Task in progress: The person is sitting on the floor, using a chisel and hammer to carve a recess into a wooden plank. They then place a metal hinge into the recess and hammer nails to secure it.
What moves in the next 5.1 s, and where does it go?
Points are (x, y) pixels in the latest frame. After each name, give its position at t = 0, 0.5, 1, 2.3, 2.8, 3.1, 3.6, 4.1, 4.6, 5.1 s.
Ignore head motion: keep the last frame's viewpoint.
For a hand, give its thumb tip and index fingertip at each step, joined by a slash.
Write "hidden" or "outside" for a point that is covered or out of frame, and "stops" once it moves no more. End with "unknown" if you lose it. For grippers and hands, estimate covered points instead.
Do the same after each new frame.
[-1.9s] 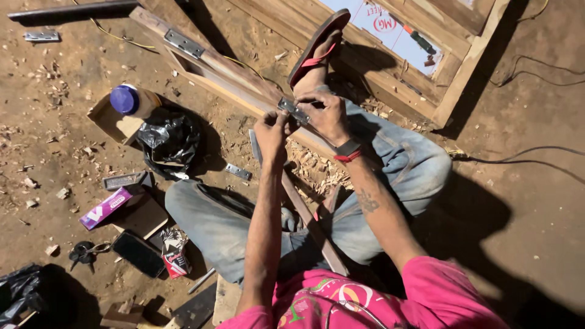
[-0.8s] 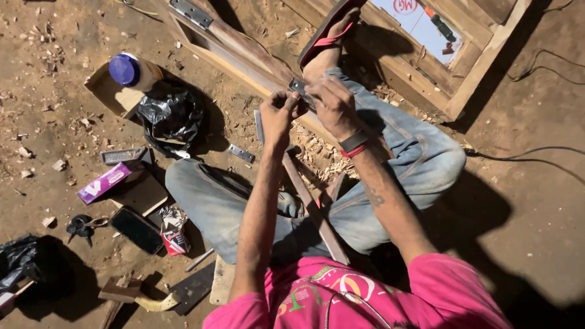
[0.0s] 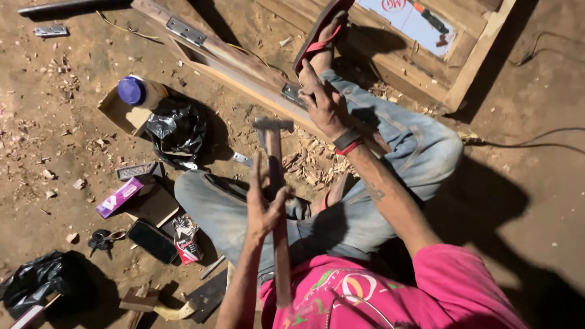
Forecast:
hammer with wooden handle: (276, 187) (281, 133) (281, 134) (284, 131) (280, 135) (180, 210) (187, 228) (253, 153) (282, 127) (285, 135)
left hand: (284, 188)/(256, 155) (277, 169)/(270, 135) (279, 169)/(277, 133) (270, 162)/(273, 132) (264, 160)/(267, 138) (255, 169)/(258, 161) (261, 168)/(262, 151) (265, 168)/(267, 151) (262, 159)/(263, 142) (271, 157)/(270, 139)
right hand: (303, 97)/(307, 66) (301, 99)/(310, 67) (314, 92)/(316, 59) (305, 111)/(312, 109) stops

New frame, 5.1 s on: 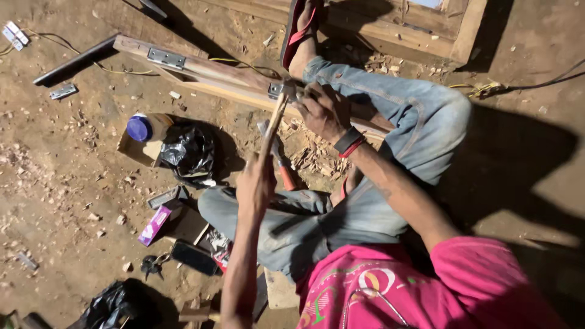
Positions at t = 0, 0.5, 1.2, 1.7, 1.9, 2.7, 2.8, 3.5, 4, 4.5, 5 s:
hammer with wooden handle: (270, 139) (266, 130) (236, 133) (264, 136) (276, 138) (197, 267) (268, 143) (219, 120) (262, 141) (267, 189) (310, 194)
left hand: (271, 160)/(265, 142) (268, 149)/(260, 136) (252, 165)/(235, 147) (274, 171)/(256, 150) (275, 166)/(265, 140) (261, 178)/(256, 170) (272, 171)/(268, 158) (262, 170)/(247, 155) (272, 170)/(260, 157) (277, 195)/(278, 196) (325, 179)/(327, 183)
right hand: (299, 104)/(303, 103) (297, 105)/(301, 102) (294, 100)/(299, 99) (302, 104)/(314, 77) (303, 103)/(311, 88) (302, 103)/(312, 84) (301, 100)/(311, 81) (301, 99)/(311, 80) (301, 100)/(312, 81) (292, 96)/(304, 71) (278, 85)/(287, 61)

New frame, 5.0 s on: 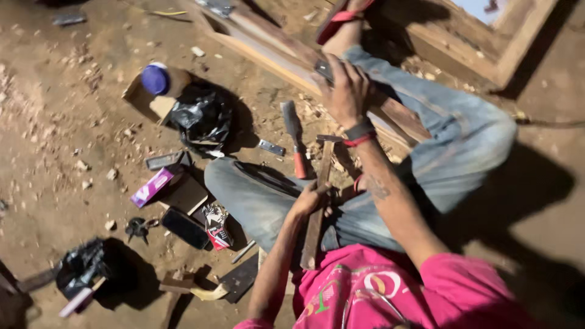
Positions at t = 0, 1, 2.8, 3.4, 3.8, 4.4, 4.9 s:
hammer with wooden handle: (320, 190) (314, 191) (319, 177) (319, 184) (319, 184) (315, 189) (291, 176)
left hand: (334, 178)/(334, 182) (212, 195)/(210, 182) (341, 187)/(331, 157) (329, 177)/(326, 163) (329, 176)/(324, 163) (326, 184)/(305, 155) (300, 187)/(287, 165)
right hand: (315, 74)/(329, 52) (363, 69)/(365, 54) unknown

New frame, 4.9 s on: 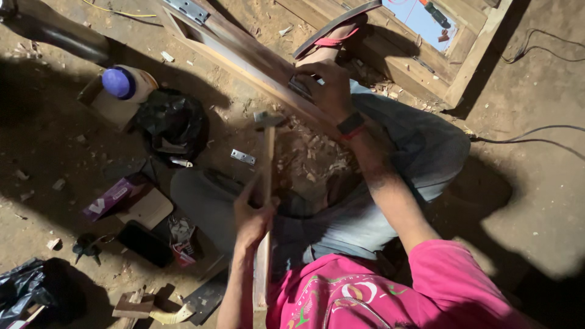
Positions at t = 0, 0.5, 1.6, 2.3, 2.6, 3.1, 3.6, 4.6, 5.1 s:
hammer with wooden handle: (265, 187) (268, 164) (276, 122) (273, 115) (259, 139) (268, 118) (255, 116) (260, 97) (254, 113)
left hand: (275, 199)/(261, 176) (272, 180)/(266, 156) (273, 156)/(260, 121) (271, 160)/(254, 122) (265, 166)/(250, 133) (270, 164)/(258, 137) (259, 161)/(244, 142) (257, 160)/(245, 156) (258, 161)/(246, 152)
right hand: (299, 77)/(299, 70) (300, 78)/(301, 69) (298, 79)/(304, 46) (302, 78)/(310, 44) (308, 100)/(313, 74) (305, 95)/(318, 79) (303, 99)/(315, 83) stops

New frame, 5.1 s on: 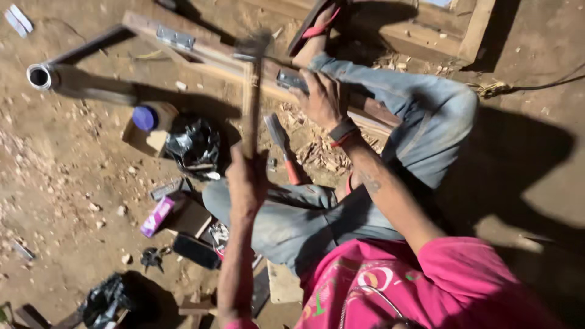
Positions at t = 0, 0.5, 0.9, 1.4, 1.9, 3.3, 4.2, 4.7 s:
hammer with wooden handle: (250, 114) (266, 133) (241, 114) (243, 109) (231, 113) (261, 175) (270, 176) (270, 176)
left hand: (264, 159)/(251, 153) (275, 164)/(259, 148) (257, 154)/(244, 140) (258, 155)/(246, 152) (250, 168)/(238, 161) (254, 156)/(252, 155) (239, 161)/(238, 164) (270, 141)/(263, 140)
right hand: (293, 92)/(303, 70) (300, 92)/(311, 74) (295, 87)/(306, 66) (294, 92)/(304, 70) (293, 88)/(303, 66) (284, 92)/(290, 67) (327, 60)/(327, 43) (294, 124)/(291, 114)

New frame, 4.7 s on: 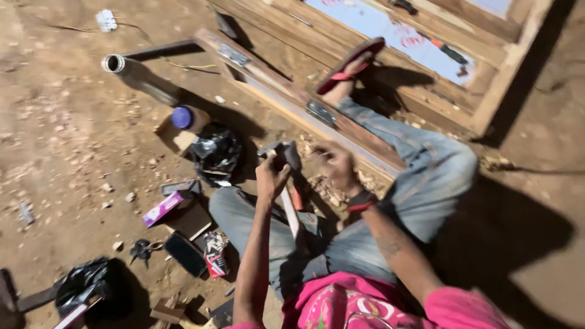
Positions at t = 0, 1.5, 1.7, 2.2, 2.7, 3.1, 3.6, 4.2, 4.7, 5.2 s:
hammer with wooden handle: (285, 196) (283, 190) (283, 191) (286, 154) (309, 155) (309, 147) (310, 149) (307, 148) (298, 161) (308, 154)
left hand: (291, 163)/(285, 161) (300, 197)/(280, 176) (300, 197)/(280, 176) (300, 195)/(277, 167) (305, 187)/(301, 169) (304, 182)/(297, 162) (306, 180)/(299, 164) (306, 167)/(297, 160) (305, 180)/(296, 174) (310, 175)/(301, 163)
right hand: (317, 151)/(316, 143) (338, 114)/(334, 109) (337, 113)/(333, 109) (337, 117)/(340, 94) (339, 118)/(348, 91) (334, 121)/(345, 93) (337, 120)/(345, 97) (349, 136)/(354, 120) (347, 136)/(355, 116) (346, 141)/(356, 123)

